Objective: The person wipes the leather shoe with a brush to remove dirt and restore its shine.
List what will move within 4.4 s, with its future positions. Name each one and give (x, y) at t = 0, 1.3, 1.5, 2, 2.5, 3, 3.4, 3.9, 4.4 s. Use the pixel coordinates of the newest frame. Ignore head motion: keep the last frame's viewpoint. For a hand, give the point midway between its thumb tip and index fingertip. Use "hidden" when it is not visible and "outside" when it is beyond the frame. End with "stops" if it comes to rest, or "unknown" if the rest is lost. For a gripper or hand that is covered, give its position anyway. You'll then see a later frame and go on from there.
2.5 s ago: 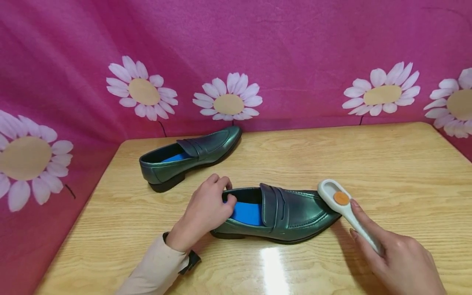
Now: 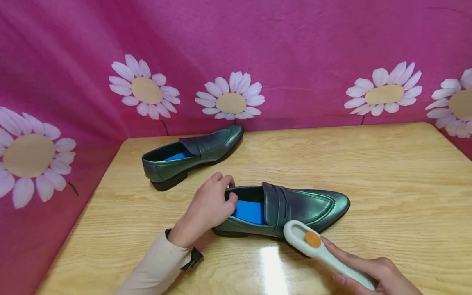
white shoe brush with orange button: (324, 252) (304, 191) (301, 188) (300, 187) (310, 204) (315, 238) (313, 246) (305, 235) (288, 218)
right hand: (328, 246) (307, 192) (304, 189) (301, 187) (311, 206) (317, 240) (316, 250) (308, 239) (292, 222)

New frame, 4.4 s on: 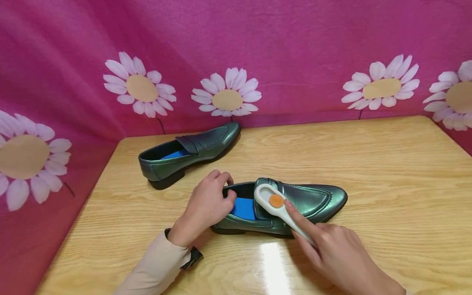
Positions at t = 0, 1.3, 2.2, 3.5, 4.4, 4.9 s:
white shoe brush with orange button: (285, 215) (283, 221) (294, 232) (290, 208) (301, 238) (298, 236)
right hand: (289, 218) (287, 221) (297, 232) (292, 213) (304, 239) (302, 238)

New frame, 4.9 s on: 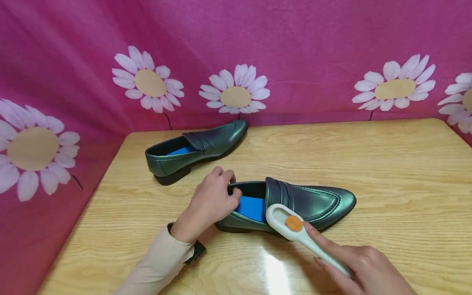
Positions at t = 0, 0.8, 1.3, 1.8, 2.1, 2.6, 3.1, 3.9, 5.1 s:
green leather loafer: (285, 204) (285, 202) (284, 179) (286, 188) (285, 195) (287, 191) (287, 193) (285, 195) (289, 202)
white shoe brush with orange button: (305, 237) (360, 200) (380, 187) (385, 188) (366, 196) (388, 193) (376, 196) (369, 199) (359, 205)
left hand: (240, 184) (229, 181) (230, 178) (227, 214) (228, 226) (227, 224) (227, 226) (228, 229) (229, 239)
right hand: (308, 239) (363, 205) (380, 192) (384, 191) (367, 199) (385, 194) (374, 200) (368, 203) (355, 210)

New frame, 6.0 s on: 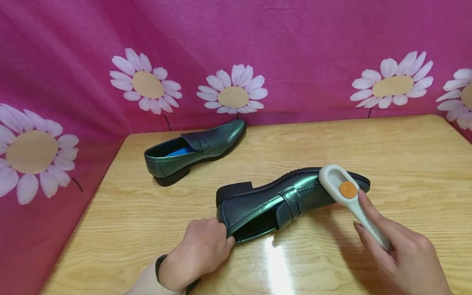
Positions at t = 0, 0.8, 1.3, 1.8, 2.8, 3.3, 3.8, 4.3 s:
white shoe brush with orange button: (355, 206) (345, 211) (347, 210) (336, 214) (323, 221) (315, 227) (324, 219) (299, 237)
right hand: (352, 213) (345, 217) (344, 217) (339, 218) (332, 222) (323, 227) (327, 222) (310, 238)

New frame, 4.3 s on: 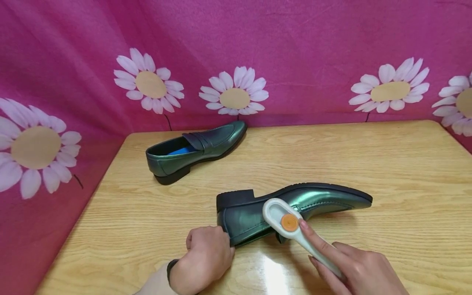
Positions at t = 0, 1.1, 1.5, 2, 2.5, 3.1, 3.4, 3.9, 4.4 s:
white shoe brush with orange button: (299, 236) (297, 232) (299, 227) (298, 228) (298, 233) (299, 231) (295, 236) (298, 231) (294, 233)
right hand: (309, 236) (300, 233) (303, 229) (308, 230) (309, 232) (306, 233) (305, 236) (309, 232) (304, 232)

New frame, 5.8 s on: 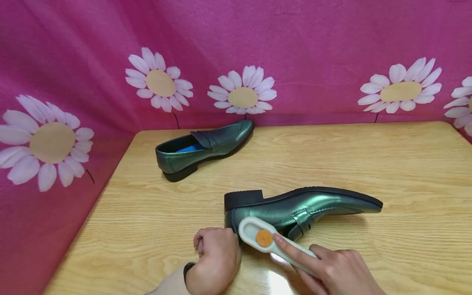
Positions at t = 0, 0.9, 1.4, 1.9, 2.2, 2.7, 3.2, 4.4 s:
white shoe brush with orange button: (277, 248) (275, 246) (282, 234) (296, 215) (272, 247) (273, 247) (286, 228) (273, 246)
right hand: (286, 244) (287, 243) (287, 234) (296, 223) (282, 241) (282, 241) (291, 229) (282, 240)

